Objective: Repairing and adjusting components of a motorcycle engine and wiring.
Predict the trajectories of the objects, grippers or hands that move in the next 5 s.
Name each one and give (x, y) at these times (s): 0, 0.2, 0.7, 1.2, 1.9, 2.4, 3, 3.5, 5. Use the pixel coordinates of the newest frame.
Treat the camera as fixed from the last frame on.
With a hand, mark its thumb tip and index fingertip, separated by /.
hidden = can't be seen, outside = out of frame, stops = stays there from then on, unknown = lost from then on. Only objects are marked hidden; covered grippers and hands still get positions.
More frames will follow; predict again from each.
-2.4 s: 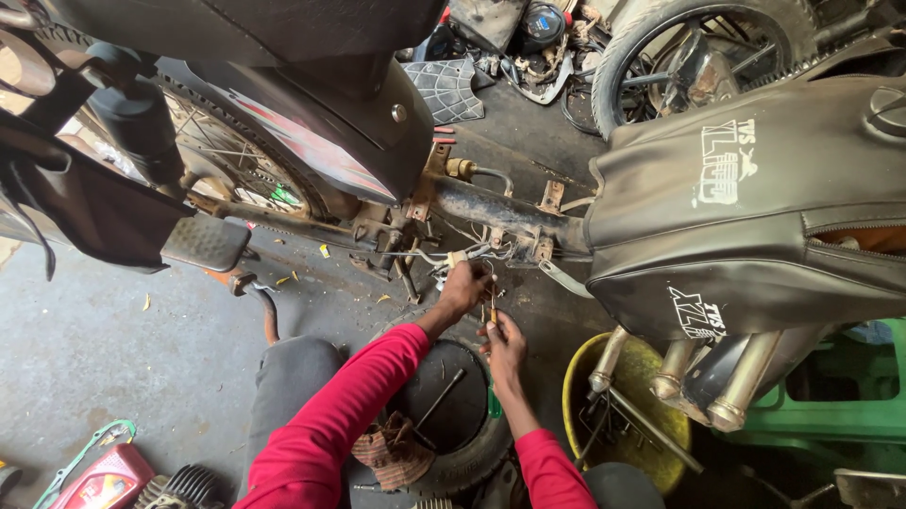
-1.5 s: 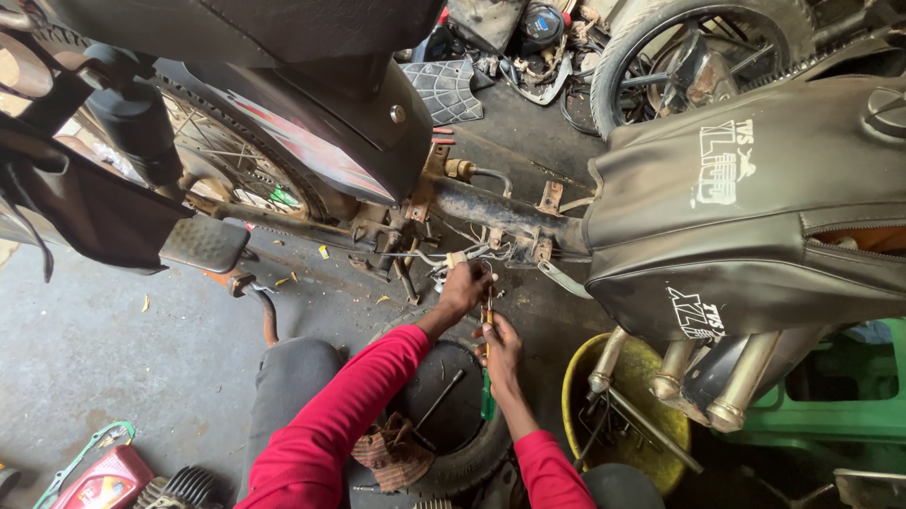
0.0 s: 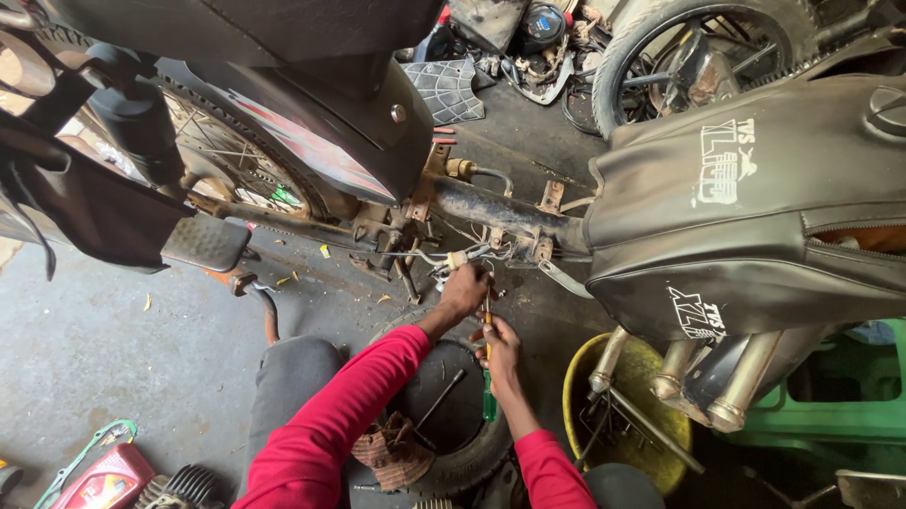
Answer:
green-handled screwdriver with yellow shaft: (488, 351) (489, 351) (487, 370) (488, 373) (498, 352) (486, 347) (480, 362) (480, 365) (500, 364)
left hand: (489, 273)/(490, 286) (488, 274)/(490, 288) (505, 273)/(493, 289) (507, 296)/(483, 270) (487, 311)/(471, 307) (473, 324)/(475, 313) (491, 294)/(478, 286) (474, 307)/(474, 299) (495, 302)/(497, 291)
right hand: (487, 326)/(478, 315) (487, 325)/(477, 316) (475, 339)/(463, 334) (478, 341)/(467, 337) (497, 331)/(491, 323) (491, 329)/(484, 317) (479, 330)/(464, 335) (476, 332)/(463, 338) (497, 326)/(486, 331)

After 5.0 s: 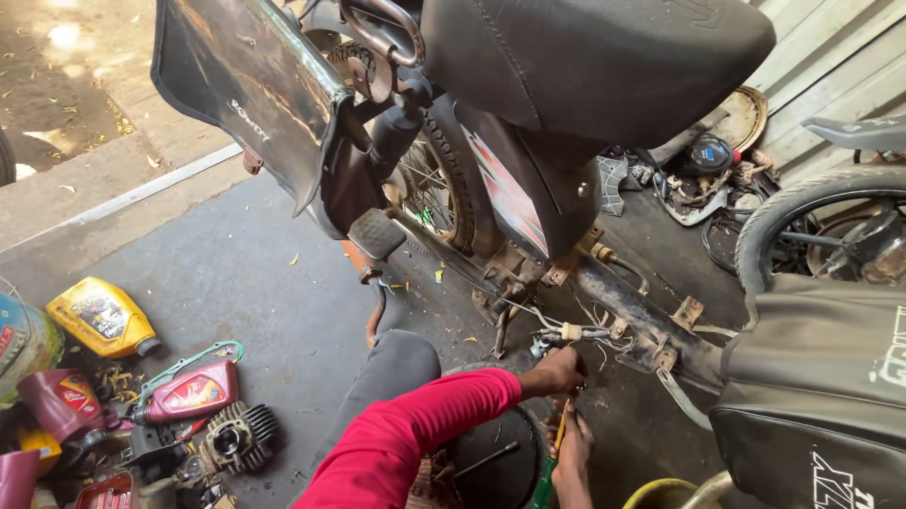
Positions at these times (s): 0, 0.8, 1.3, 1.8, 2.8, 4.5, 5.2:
green-handled screwdriver with yellow shaft: (556, 443) (547, 436) (534, 424) (531, 403) (521, 412) hidden (562, 458)
wiring harness with connectors: (580, 336) (565, 332) (559, 329) (551, 315) (551, 323) (575, 350) (577, 350)
left hand: (580, 382)/(584, 373) (565, 375)/(564, 369) (552, 372)/(555, 368) (545, 351)/(548, 347) (546, 356)/(550, 352) (584, 391)/(583, 395) (587, 384)/(585, 392)
right hand: (570, 405)/(555, 404) (559, 402)/(546, 402) (547, 399)/(533, 393) (534, 375)/(523, 373) (532, 386)/(520, 382) unknown

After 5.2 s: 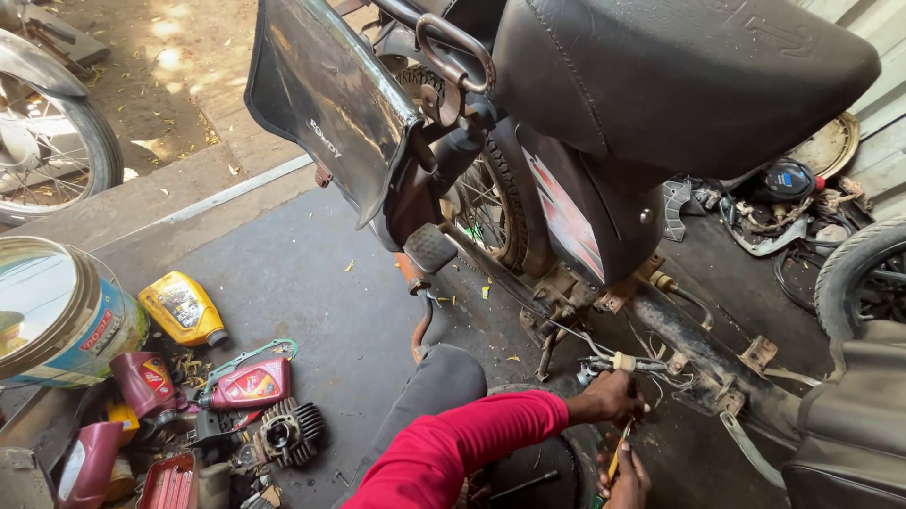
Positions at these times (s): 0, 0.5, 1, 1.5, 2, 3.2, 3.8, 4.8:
green-handled screwdriver with yellow shaft: (610, 474) (613, 472) (606, 484) (601, 484) (600, 481) (576, 478) (594, 471) (586, 461)
wiring harness with connectors: (631, 366) (632, 365) (631, 369) (631, 366) (629, 363) (601, 360) (612, 360) (623, 362)
left hand: (641, 402)/(639, 410) (640, 398)/(639, 405) (638, 407)/(637, 413) (634, 410)/(634, 408) (633, 406)/(632, 403) (601, 412)/(605, 390) (572, 365)/(564, 338) (608, 369)/(618, 344)
right hand: (625, 442)/(609, 439) (629, 445)/(613, 440) (623, 448)/(608, 443) (617, 444)/(599, 440) (615, 442)/(596, 438) (592, 441)/(579, 440) (616, 443)/(598, 436) (603, 434)/(584, 427)

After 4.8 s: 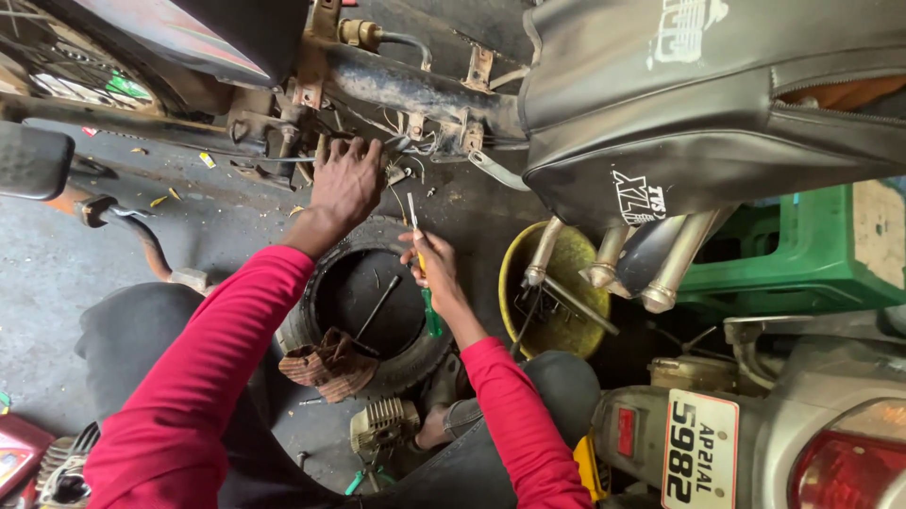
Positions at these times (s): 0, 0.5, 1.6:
wiring harness with connectors: (392, 153) (405, 142) (423, 137)
left hand: (380, 172)/(374, 139) (386, 145)/(382, 118) (416, 135)/(421, 123)

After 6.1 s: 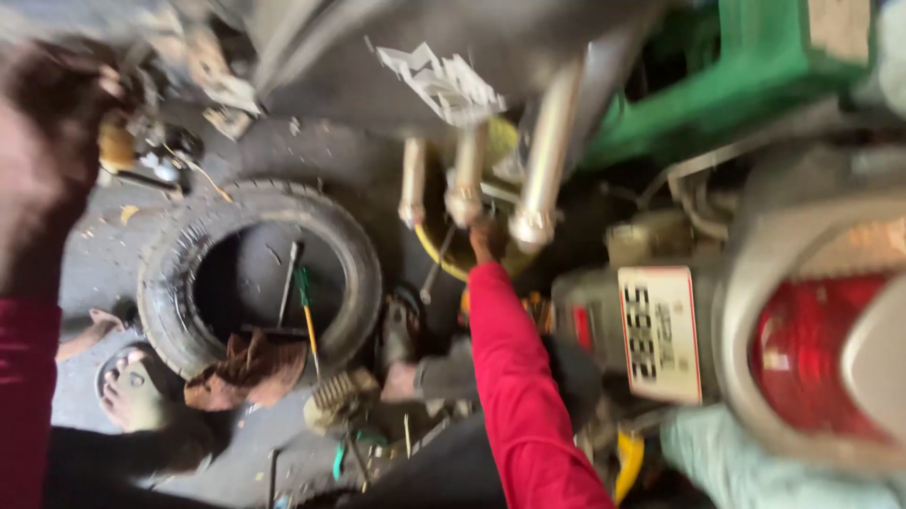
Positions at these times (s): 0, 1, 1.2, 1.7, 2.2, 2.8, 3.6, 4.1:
wiring harness with connectors: (139, 124) (152, 146) (145, 142) (132, 146) (118, 134) (98, 134) (138, 143) (166, 132)
metal T-handle socket wrench: hidden hidden hidden hidden hidden (512, 217) (291, 312) outside
left hand: (99, 94)/(98, 78) (125, 127)/(121, 112) (124, 125)/(119, 112) (110, 131)/(109, 107) (88, 119)/(89, 96) (54, 106)/(61, 84) (121, 124)/(121, 100) (156, 127)/(162, 107)
right hand: (478, 225)/(478, 223) (440, 233)/(450, 233) (437, 241)/(445, 240) (456, 262)/(460, 263) (510, 224)/(509, 227) (538, 217)/(534, 219) (311, 366)/(308, 369) (67, 123)/(61, 102)

